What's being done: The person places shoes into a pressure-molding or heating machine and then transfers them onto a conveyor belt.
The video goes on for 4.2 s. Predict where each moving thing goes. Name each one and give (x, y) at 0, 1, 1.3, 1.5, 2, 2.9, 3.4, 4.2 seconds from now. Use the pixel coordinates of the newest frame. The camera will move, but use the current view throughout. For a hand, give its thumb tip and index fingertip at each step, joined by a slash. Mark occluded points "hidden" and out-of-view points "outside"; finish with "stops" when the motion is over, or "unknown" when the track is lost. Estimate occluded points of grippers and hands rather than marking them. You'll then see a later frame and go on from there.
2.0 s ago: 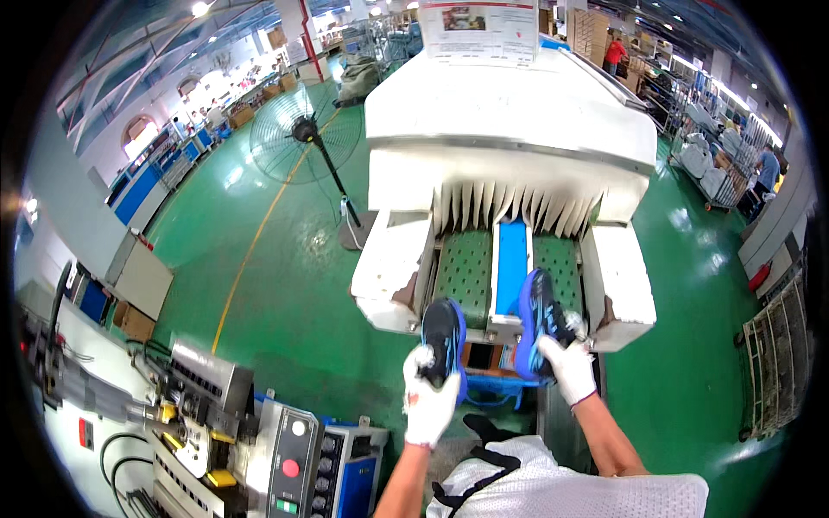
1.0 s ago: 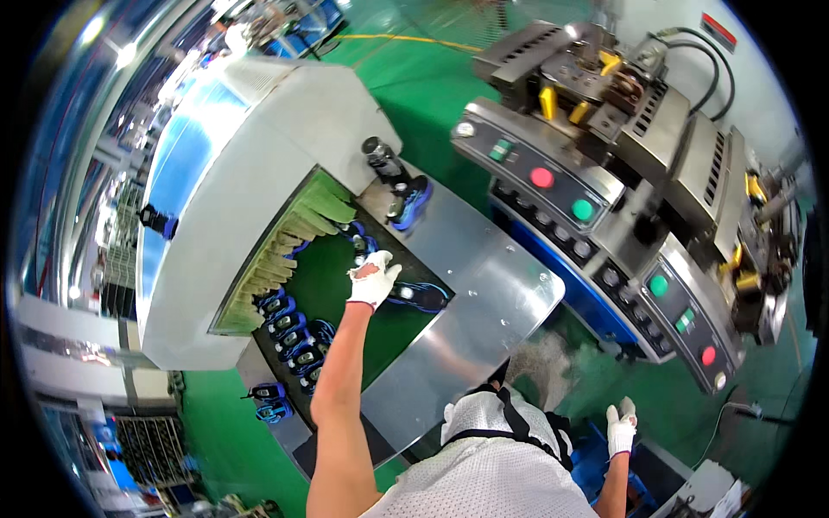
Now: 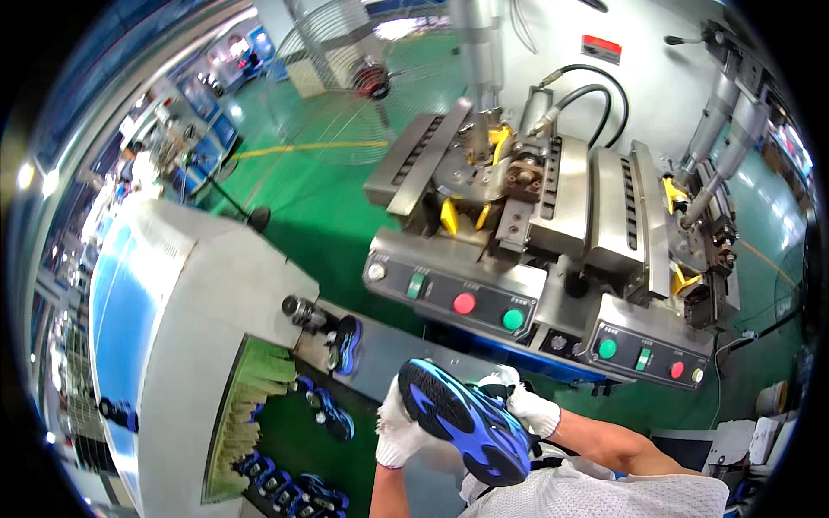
black and blue sneaker: (464, 421) (574, 337) (565, 348) (567, 347) (609, 338) (587, 333) (597, 337) (485, 190)
black and blue sneaker: hidden hidden hidden hidden hidden (490, 176) (488, 182) (419, 410)
left hand: (436, 400)/(427, 370) (464, 389)/(452, 372) (473, 396)/(462, 380) (480, 399)/(470, 383) (507, 386)/(497, 368) (480, 209)/(472, 191) (485, 180)/(467, 162) (434, 422)/(407, 416)
right hand: (501, 404)/(471, 391) (610, 349)/(570, 334) (599, 361)/(571, 346) (605, 361)/(575, 341) (636, 351)/(603, 335) (611, 341)/(600, 325) (614, 345)/(613, 330) (479, 186)/(486, 188)

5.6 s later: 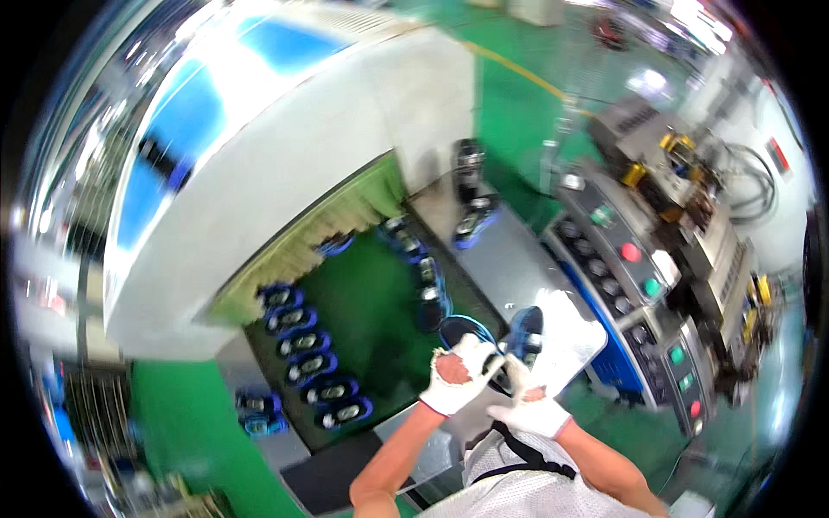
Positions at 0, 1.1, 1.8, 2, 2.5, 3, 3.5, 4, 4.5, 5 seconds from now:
black and blue sneaker: (523, 335) (523, 335) (523, 335) (523, 335) (528, 339) (529, 339) (641, 494) outside hidden hidden
black and blue sneaker: hidden (723, 295) (587, 363) (562, 339) (573, 342) (572, 352) outside outside hidden hidden
black and blue sneaker: (469, 344) (706, 427) (725, 293) (739, 300) (746, 307) (746, 307) hidden hidden hidden hidden
black and blue sneaker: (345, 413) (345, 413) (345, 413) (345, 413) (345, 413) (345, 413) (345, 413) (345, 413) (345, 413) (356, 430)
left hand: (494, 364)/(485, 356) (725, 298)/(721, 285) (565, 380)/(550, 349) (553, 358)/(535, 339) (541, 375)/(523, 349) (532, 360)/(514, 341) (630, 504)/(645, 478) outside (493, 359)/(483, 358) (342, 432)/(331, 436)
right hand: (504, 403)/(510, 368) (674, 449)/(686, 445) (716, 289)/(715, 297) (726, 297)/(725, 304) (630, 363)/(655, 336) (566, 368)/(571, 371) outside outside (623, 468)/(636, 458) (622, 450)/(632, 438)

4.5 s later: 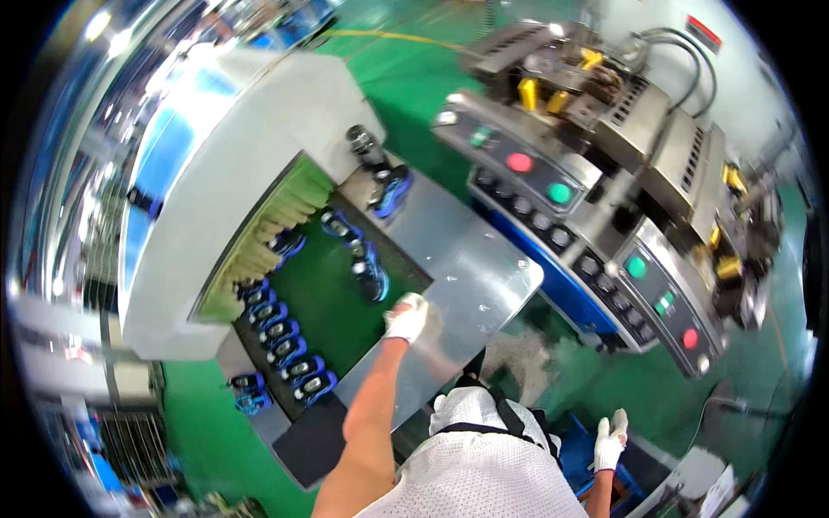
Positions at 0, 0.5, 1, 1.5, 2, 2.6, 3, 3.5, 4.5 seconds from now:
black and blue sneaker: hidden hidden hidden hidden (587, 50) (587, 50) (587, 50) (587, 50) (527, 79)
black and blue sneaker: (315, 386) (316, 389) (367, 300) (600, 225) (650, 196) (621, 215) (626, 212) (640, 197) (603, 111)
left hand: (425, 310)/(420, 312) (312, 397)/(305, 403) (382, 315)/(376, 308) (516, 141)/(511, 104) (529, 178)/(522, 147) (492, 251)/(481, 232) (512, 200)/(497, 169) (551, 87)/(530, 62) (518, 84)/(499, 83)
right hand: (605, 423)/(621, 411) (599, 402)/(612, 388) (427, 321)/(436, 286) (609, 261)/(600, 246) (662, 226)/(635, 217) (625, 246)/(612, 241) (631, 243)/(617, 241) (644, 228)/(631, 220) (612, 129)/(612, 135)

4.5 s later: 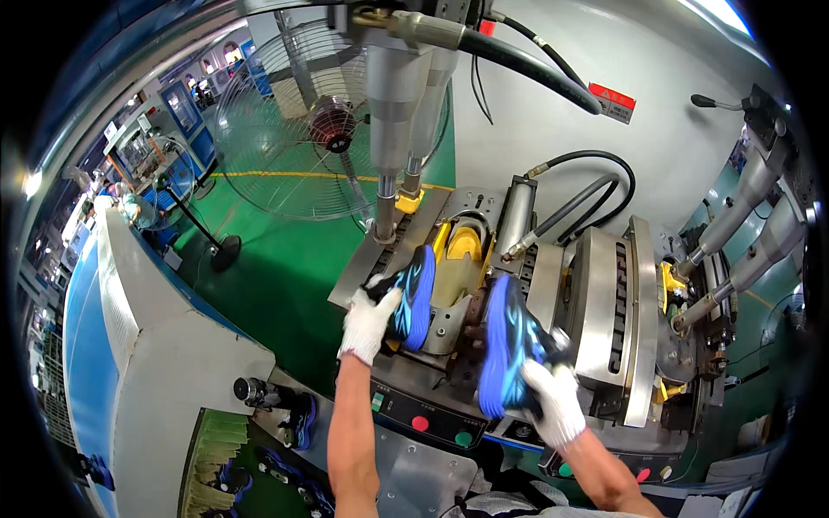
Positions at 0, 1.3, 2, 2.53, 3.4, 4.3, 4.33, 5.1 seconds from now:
black and blue sneaker: (409, 298) (389, 505) (389, 505) (389, 505) (389, 505) (389, 505) (389, 505) (461, 489)
black and blue sneaker: hidden hidden hidden (687, 369) (656, 385) (433, 484) (435, 484) (490, 507)
black and blue sneaker: (514, 344) (455, 267) hidden hidden hidden hidden hidden hidden
black and blue sneaker: outside outside outside (662, 506) (696, 373) (647, 373) (647, 373) hidden
left hand: (401, 294)/(379, 288) outside outside (628, 425)/(625, 387) (612, 407)/(598, 378) (455, 496)/(428, 483) (453, 501)/(426, 487) (460, 513)/(439, 492)
right hand: (528, 362)/(529, 355) (493, 423)/(491, 379) outside outside/(640, 499) (675, 377)/(673, 382) (549, 453)/(565, 422) (552, 452)/(562, 424) (486, 510)/(506, 497)

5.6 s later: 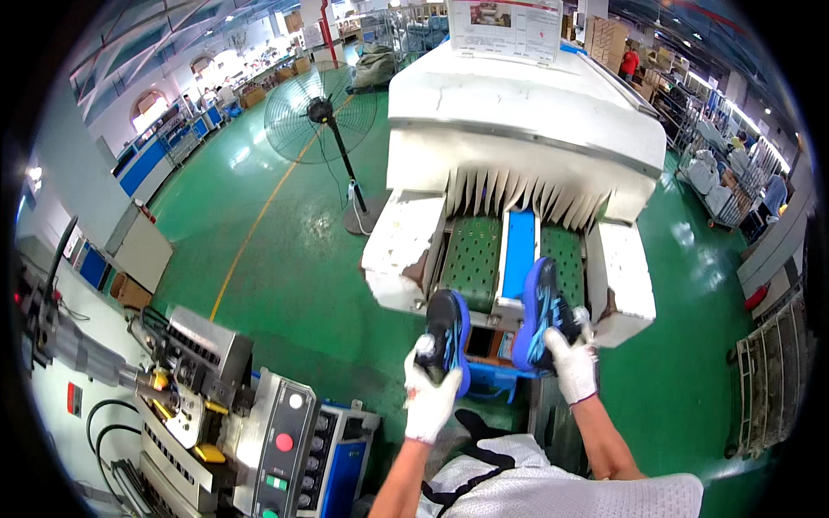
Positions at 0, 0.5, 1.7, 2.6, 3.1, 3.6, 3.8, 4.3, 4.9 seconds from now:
black and blue sneaker: (446, 337) (466, 201) hidden hidden hidden hidden hidden hidden hidden
black and blue sneaker: (544, 317) (566, 202) hidden hidden hidden hidden hidden hidden hidden
black and blue sneaker: hidden hidden hidden hidden hidden outside outside outside (174, 517)
black and blue sneaker: hidden hidden outside outside outside outside outside outside (246, 495)
left hand: (461, 371)/(425, 347) (492, 247)/(468, 230) outside outside outside outside outside outside (183, 512)/outside
right hand: (549, 335)/(569, 317) (554, 213)/(571, 213) outside outside outside outside outside outside (263, 500)/(267, 499)

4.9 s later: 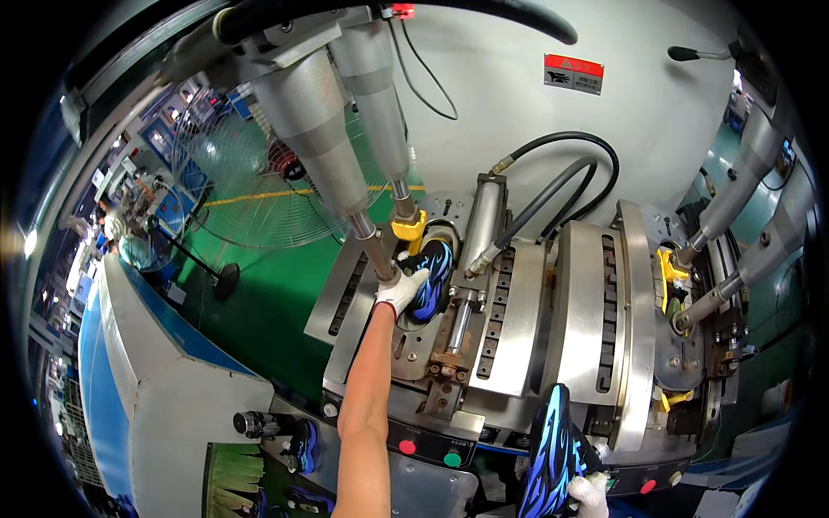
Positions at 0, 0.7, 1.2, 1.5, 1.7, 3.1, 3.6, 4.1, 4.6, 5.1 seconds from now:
black and blue sneaker: (429, 278) (365, 495) (400, 506) (401, 512) outside stops
black and blue sneaker: hidden hidden hidden hidden hidden (675, 361) (637, 321) outside (424, 509) outside
black and blue sneaker: (560, 456) (474, 248) (475, 239) (428, 280) (428, 280) hidden hidden hidden hidden hidden
black and blue sneaker: outside outside outside outside outside (643, 501) (649, 488) (643, 303) (639, 342) hidden
left hand: (428, 272)/(401, 266) (372, 509)/(351, 497) outside/(401, 516) outside/(400, 517) outside (630, 424)/(620, 385) (640, 316)/(616, 305) outside/(449, 510) (445, 514)/(422, 511) outside
right hand: (563, 485)/(566, 490) (453, 257)/(460, 252) (444, 253)/(449, 248) (445, 390)/(439, 350) (491, 429)/(479, 397) outside/(645, 515) outside/(657, 511) (627, 308)/(630, 313) (608, 385)/(630, 350) outside

